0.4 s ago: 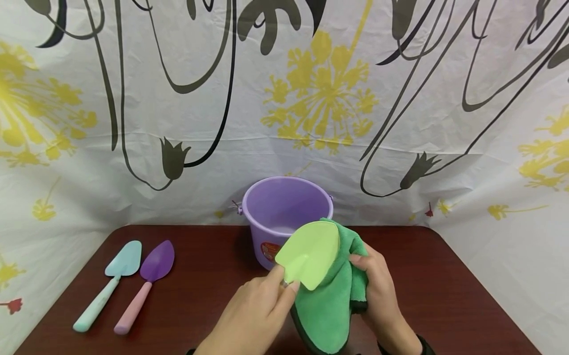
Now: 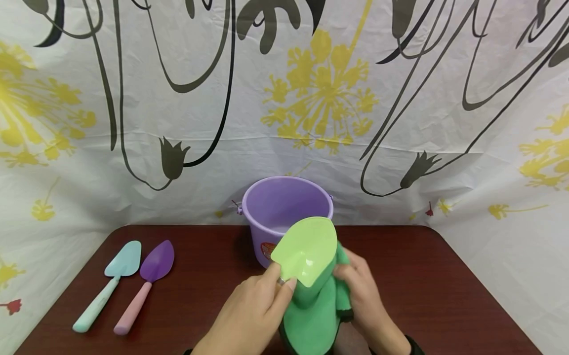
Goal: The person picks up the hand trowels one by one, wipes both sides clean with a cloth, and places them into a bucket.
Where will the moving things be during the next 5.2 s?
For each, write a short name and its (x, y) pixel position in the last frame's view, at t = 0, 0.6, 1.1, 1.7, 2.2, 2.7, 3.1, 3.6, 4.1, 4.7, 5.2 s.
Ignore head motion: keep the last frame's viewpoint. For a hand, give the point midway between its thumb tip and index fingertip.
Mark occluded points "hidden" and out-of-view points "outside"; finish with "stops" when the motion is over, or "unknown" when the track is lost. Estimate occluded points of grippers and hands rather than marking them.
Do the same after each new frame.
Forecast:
light green hand trowel: (300, 255) (300, 256) (304, 258) (312, 265) (315, 267) (309, 262) (303, 258) (306, 260) (313, 266) (314, 270) (316, 275)
green cloth: (315, 306) (309, 311) (314, 311) (344, 289) (352, 283) (326, 301) (313, 309) (317, 308) (345, 288) (345, 292) (346, 295)
left hand: (292, 290) (291, 290) (295, 293) (301, 298) (303, 302) (299, 294) (295, 292) (296, 293) (301, 298) (302, 302) (303, 305)
right hand: (327, 268) (316, 273) (321, 269) (356, 242) (361, 240) (332, 250) (317, 263) (325, 258) (358, 241) (363, 236) unknown

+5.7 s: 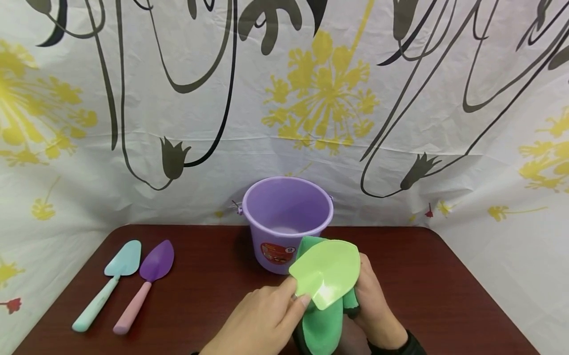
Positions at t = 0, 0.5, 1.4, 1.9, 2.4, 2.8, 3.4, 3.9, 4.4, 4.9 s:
light green hand trowel: (318, 276) (320, 278) (321, 280) (321, 281) (318, 274) (315, 274) (304, 260) (279, 238) (283, 232) (291, 219)
green cloth: (348, 298) (350, 301) (351, 300) (351, 296) (352, 292) (352, 289) (359, 269) (364, 268) stops
left hand: (304, 306) (306, 307) (308, 309) (308, 309) (305, 303) (295, 307) (289, 285) (268, 261) (267, 256) (267, 237)

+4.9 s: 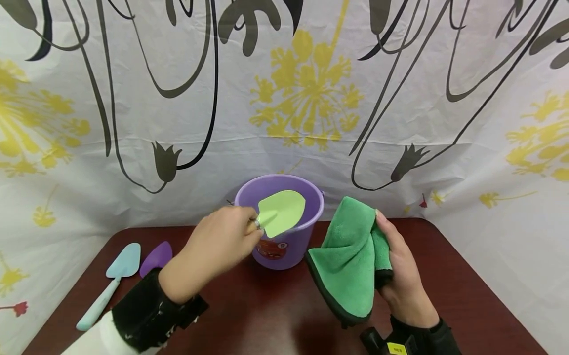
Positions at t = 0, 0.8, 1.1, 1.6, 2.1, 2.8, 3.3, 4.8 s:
light green hand trowel: (276, 215) (284, 200) (286, 202) (291, 215) (290, 218) (281, 225) (283, 226) hidden
left hand: (252, 234) (262, 206) (271, 207) (278, 221) (282, 224) (274, 228) (275, 229) (271, 209)

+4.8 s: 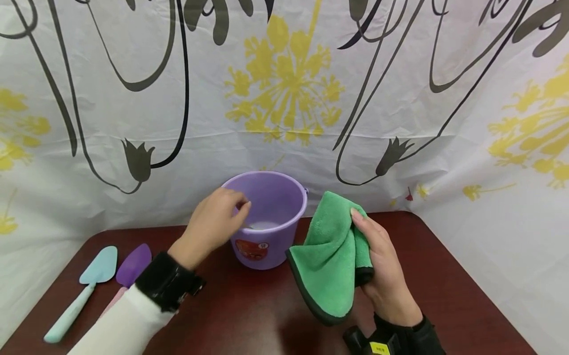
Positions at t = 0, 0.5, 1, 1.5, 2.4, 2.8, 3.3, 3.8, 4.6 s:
green cloth: (331, 255) (327, 257) (325, 260) (327, 259) (321, 261) (315, 265) (316, 267) (314, 274) (305, 276)
purple trowel with pink handle: (127, 281) (127, 281) (127, 281) (124, 278) (126, 281) (125, 283) (113, 277) (133, 270) (161, 261)
left hand: (250, 208) (189, 241) (130, 272) (126, 295) (122, 298) (126, 300) (121, 296) (139, 288) (164, 283)
right hand: (351, 219) (347, 219) (345, 219) (346, 220) (338, 223) (332, 225) (328, 229) (328, 241) (313, 239)

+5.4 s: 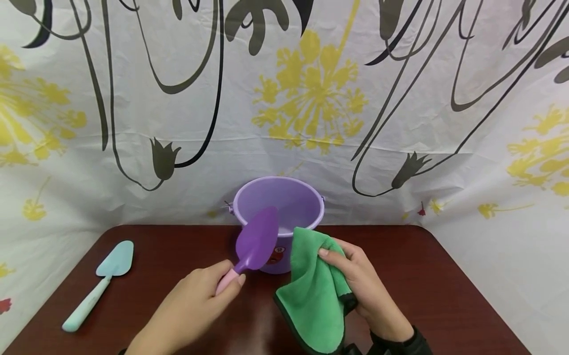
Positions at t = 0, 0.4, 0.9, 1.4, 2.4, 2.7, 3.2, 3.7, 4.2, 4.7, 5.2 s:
purple trowel with pink handle: (246, 259) (265, 251) (284, 258) (288, 261) (291, 258) (289, 258) (289, 259) stops
left hand: (236, 287) (258, 278) (276, 284) (290, 284) (290, 281) (288, 281) (289, 280) (287, 283) (285, 287) stops

